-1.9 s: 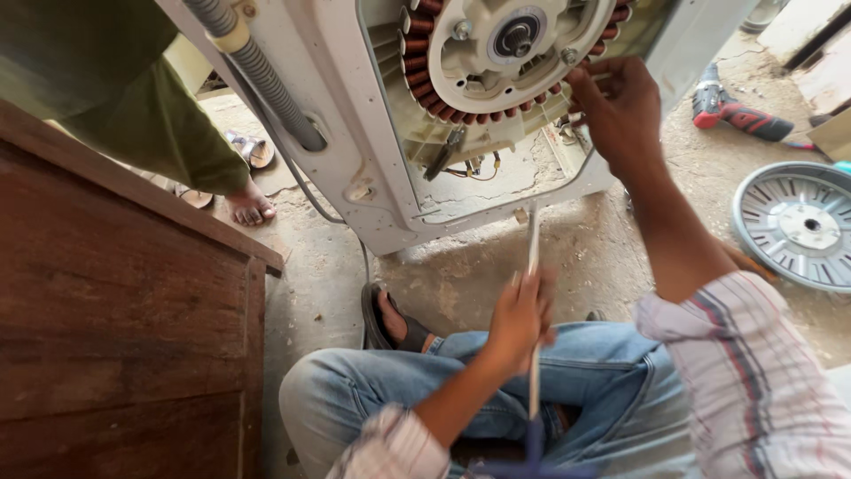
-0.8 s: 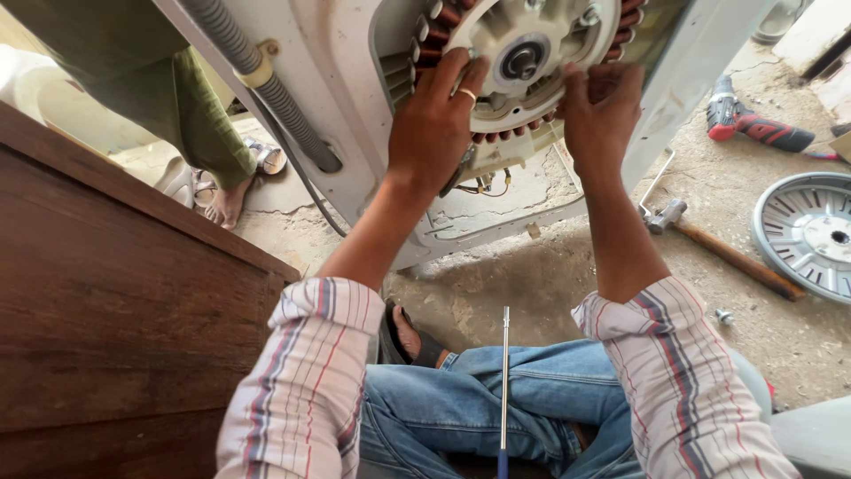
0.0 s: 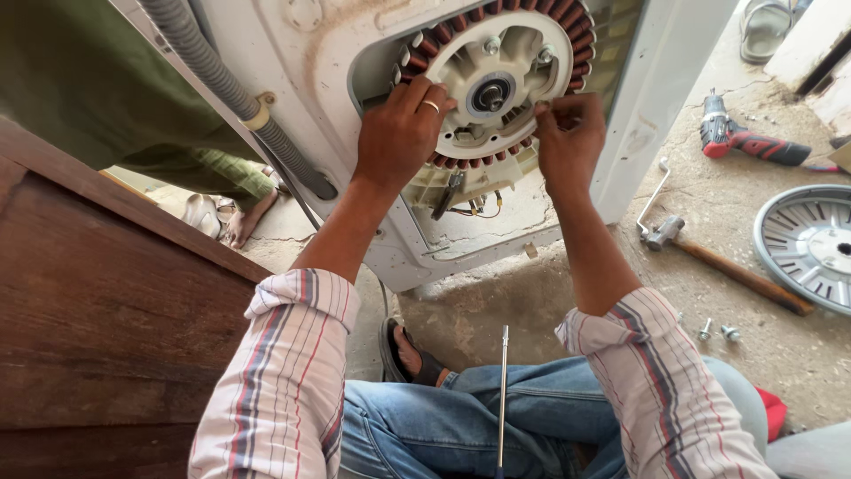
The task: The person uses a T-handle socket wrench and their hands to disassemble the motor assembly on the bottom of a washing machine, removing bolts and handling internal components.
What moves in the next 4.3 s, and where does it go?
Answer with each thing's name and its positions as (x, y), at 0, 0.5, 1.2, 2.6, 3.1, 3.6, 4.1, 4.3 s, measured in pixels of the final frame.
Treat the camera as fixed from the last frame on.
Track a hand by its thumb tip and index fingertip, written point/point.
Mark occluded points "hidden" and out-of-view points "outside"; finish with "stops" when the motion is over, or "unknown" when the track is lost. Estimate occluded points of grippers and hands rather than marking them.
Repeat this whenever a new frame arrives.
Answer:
silver hex bolt: (449, 101) (445, 101) (491, 151) hidden hidden hidden hidden hidden
left hand: (452, 98)/(439, 95) (452, 96)/(432, 91) (514, 179)/(511, 147) (467, 179)/(449, 150) (448, 100)/(443, 90) (447, 101)/(439, 83) (449, 97)/(436, 82) (452, 96)/(438, 80)
right hand: (545, 99)/(557, 103) (539, 98)/(551, 103) (549, 83)/(562, 91) (532, 97)/(547, 105) stops

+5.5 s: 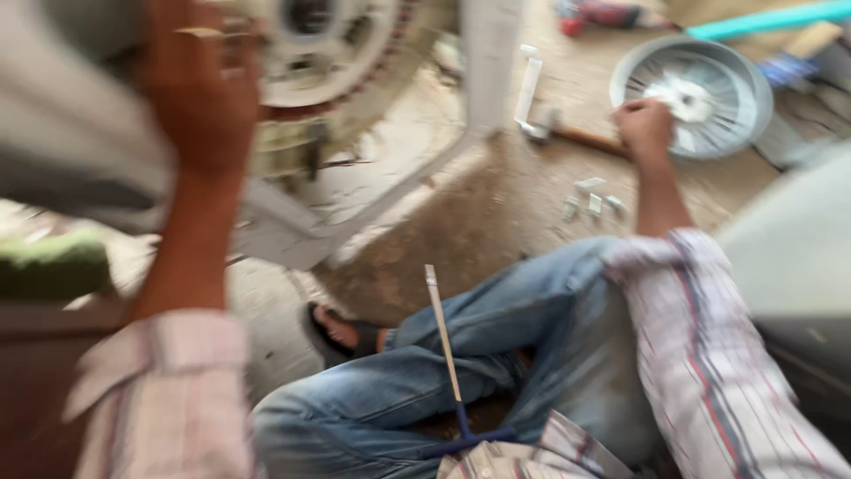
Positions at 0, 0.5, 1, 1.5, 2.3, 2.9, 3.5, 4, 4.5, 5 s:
left hand: (251, 35)/(217, 14) (270, 51)/outside (267, 32)/outside (277, 35)/outside (285, 32)/outside (273, 33)/outside (254, 47)/outside (267, 48)/outside (257, 23)/outside (253, 23)/outside
right hand: (612, 115)/(622, 116) outside outside outside outside outside outside outside outside outside

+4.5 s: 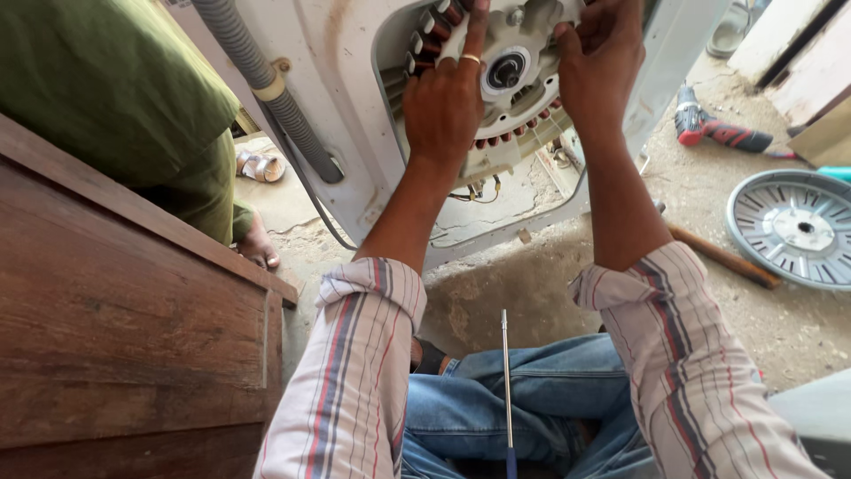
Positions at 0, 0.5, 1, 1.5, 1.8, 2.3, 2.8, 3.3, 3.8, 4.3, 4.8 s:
silver hex bolt: (569, 28) (566, 21) (568, 18) (566, 28) (568, 31) (572, 26) (575, 29) (688, 242) (691, 276) (695, 316) (695, 316)
left hand: (478, 64)/(477, 9) (475, 63)/(477, 9) (474, 63)/(478, 8) (472, 67)/(480, 4) (478, 60)/(481, 3) (475, 63)/(479, 4) (476, 66)/(486, 7) (487, 69)/(476, 49) (466, 66)/(471, 29) (444, 54)/outside (446, 50)/outside
right hand: (568, 13)/(589, 8) (560, 25)/(586, 21) (567, 21)/(589, 21) (557, 31)/(585, 28) (559, 34)/(588, 29) (574, 17)/(588, 31) (572, 24)/(591, 37) (681, 230)/(683, 237) (697, 161)/(703, 164) (464, 64)/(481, 62) (464, 74)/(480, 71)

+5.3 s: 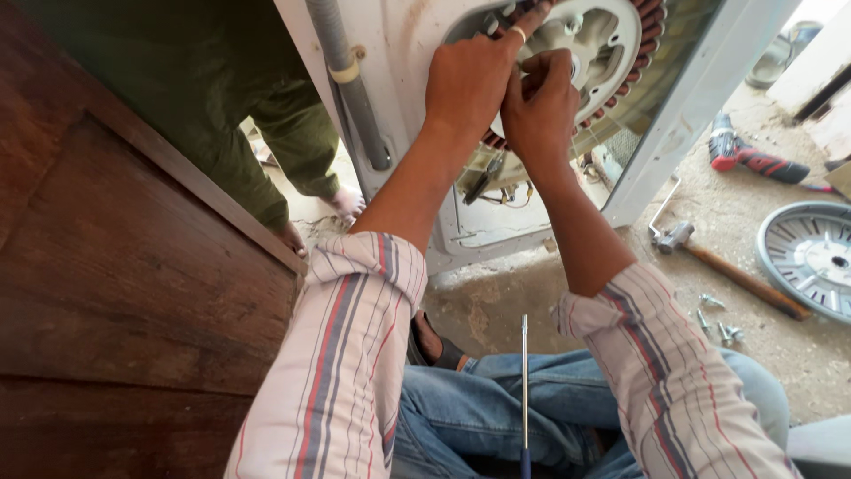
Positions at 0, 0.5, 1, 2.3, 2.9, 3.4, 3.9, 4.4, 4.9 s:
silver hex bolt: (521, 71) (515, 81) (518, 70) (520, 90) (527, 70) (522, 80) stops
left hand: (497, 55)/outside (494, 60)/(537, 5) (501, 64)/(536, 12) (498, 64)/(520, 32) (498, 68)/(533, 15) (500, 70)/(537, 15) (503, 72)/(538, 15) (503, 68)/(538, 13) (501, 69)/(533, 22)

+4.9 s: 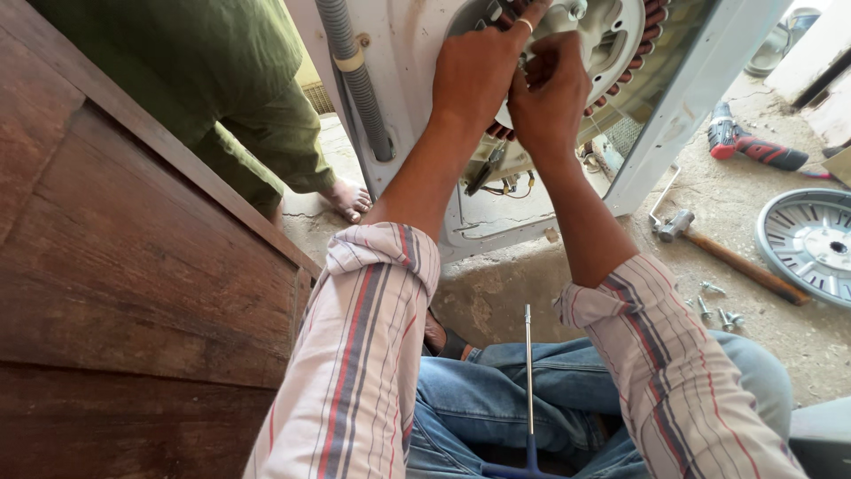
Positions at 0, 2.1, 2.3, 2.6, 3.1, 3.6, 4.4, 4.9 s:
silver hex bolt: (577, 9) hidden hidden hidden hidden outside outside outside
right hand: (522, 59)/(538, 56) (687, 174)/(696, 175) (577, 44)/(581, 55) outside outside outside outside outside/(564, 1)

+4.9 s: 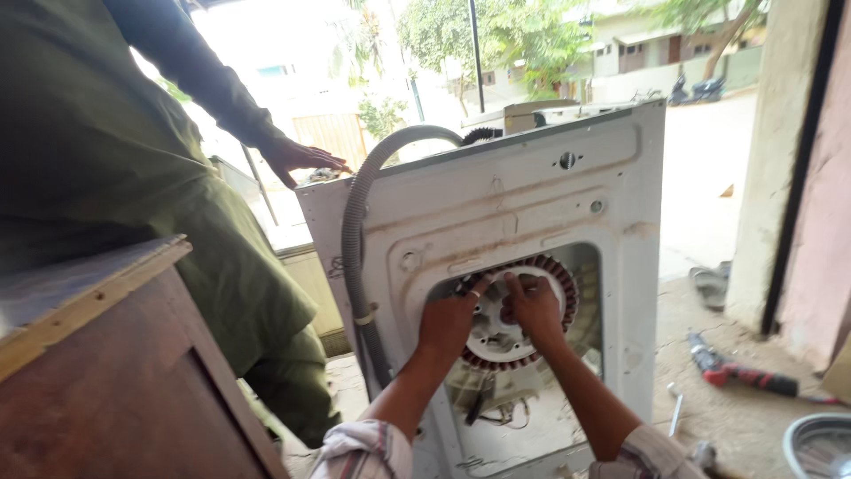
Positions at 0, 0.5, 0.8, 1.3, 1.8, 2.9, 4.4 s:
silver hex bolt: (515, 278) (516, 282) (516, 281) (515, 282) (511, 280) (515, 287) (742, 451)
right hand: (507, 276)/(520, 286) (512, 281)/(525, 279) (507, 280)/(520, 279) (507, 280)/(521, 281) (507, 279)/(524, 283) (511, 286)/(522, 292) (711, 439)/(726, 454)

